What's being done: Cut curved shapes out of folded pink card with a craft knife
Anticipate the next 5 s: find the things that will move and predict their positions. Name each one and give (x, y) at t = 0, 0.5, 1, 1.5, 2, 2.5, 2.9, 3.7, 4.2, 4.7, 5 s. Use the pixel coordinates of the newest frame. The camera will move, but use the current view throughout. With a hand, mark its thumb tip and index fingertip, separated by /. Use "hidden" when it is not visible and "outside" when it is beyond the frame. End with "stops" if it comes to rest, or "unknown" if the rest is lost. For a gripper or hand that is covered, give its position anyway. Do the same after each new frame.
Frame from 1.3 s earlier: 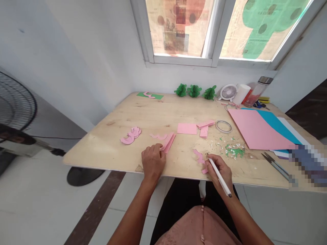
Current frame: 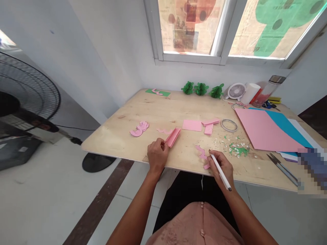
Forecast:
white pen: (220, 171) (222, 166) (223, 160) (212, 158) (213, 158) (221, 160) (221, 162) (216, 163) (210, 161) (209, 161) (212, 172)
folded pink card: (173, 137) (185, 137) (190, 135) (194, 135) (195, 134) (174, 133) (168, 129) (174, 126) stops
flat folded pink card strip: hidden (185, 142) (190, 142) (194, 144) (198, 144) (203, 145) (202, 147) (192, 149) (185, 154) stops
wavy pink paper template: (203, 157) (205, 149) (201, 144) stops
left hand: (164, 144)/(165, 145) (176, 146)/(175, 148) (180, 146)/(180, 147) (185, 147)/(185, 148) (186, 148)/(186, 150) (164, 141)/(164, 142) (159, 138)/(158, 138) (188, 150)/(186, 145) (181, 151)/(183, 150) (182, 155)/(184, 154) (186, 170)/(190, 158)
right hand: (209, 158)/(209, 154) (209, 152)/(210, 148) (212, 146)/(210, 143) (200, 147)/(200, 141) (202, 146)/(202, 142) (207, 147)/(209, 143) (206, 149)/(207, 144) (204, 151)/(203, 146) (206, 154)/(203, 149) (205, 153)/(202, 149) (206, 164)/(201, 157)

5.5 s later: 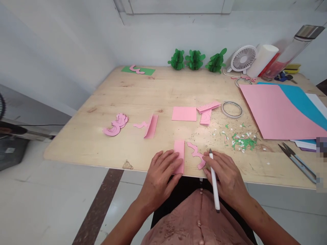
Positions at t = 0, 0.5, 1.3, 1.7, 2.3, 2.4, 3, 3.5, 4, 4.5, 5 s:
white pen: (214, 181) (205, 192) (200, 191) (196, 190) (225, 173) (226, 170) (205, 183) (206, 182) (206, 179) (206, 181) (210, 182)
flat folded pink card strip: (179, 157) (182, 157) (183, 157) (183, 157) (193, 153) (193, 153) (195, 156) stops
wavy pink paper template: (197, 155) (193, 158) (192, 159) (192, 160) (213, 149) (212, 146) (196, 154) (196, 153) (196, 151) (195, 153) (195, 155)
left hand: (177, 172)/(184, 162) (183, 174)/(189, 166) (182, 174)/(185, 177) (182, 174)/(186, 173) (193, 174)/(199, 168) (195, 174)/(200, 167) (186, 169)/(192, 168) (184, 160)/(192, 157) (187, 158)/(193, 156) stops
right hand: (207, 169)/(201, 159) (201, 178)/(192, 170) (195, 177)/(188, 171) (193, 174)/(186, 171) (220, 153)/(217, 150) (219, 152)/(216, 147) (203, 167)/(195, 163) (206, 165)/(195, 163) (206, 163)/(196, 161) (202, 165)/(195, 164) (204, 168)/(197, 166)

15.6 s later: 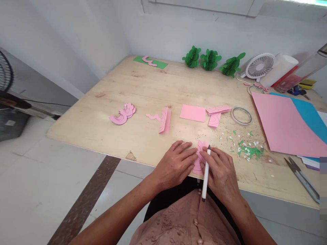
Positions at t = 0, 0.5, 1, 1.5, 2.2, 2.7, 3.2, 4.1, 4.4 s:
left hand: (193, 164)/(199, 159) (193, 164)/(200, 159) (194, 164)/(199, 159) (193, 164)/(199, 159) (194, 164)/(199, 159) (193, 164)/(199, 159) (191, 162)/(199, 152) (193, 162)/(199, 158) (193, 160)/(201, 155)

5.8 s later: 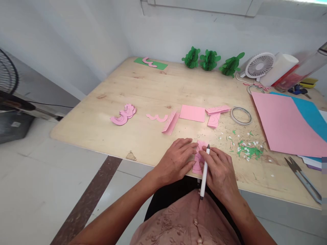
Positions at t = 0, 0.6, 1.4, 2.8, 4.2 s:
white pen: (205, 172) (205, 172) (210, 171) (227, 149) (219, 160)
left hand: (193, 160)/(197, 156) (194, 165)/(196, 158) (195, 165)/(196, 158) (194, 166)/(202, 153) (196, 166)/(201, 150)
right hand: (205, 161)/(199, 151) (204, 161)/(199, 152) (205, 159)/(200, 148) (207, 143)/(204, 141) (204, 149)/(199, 143)

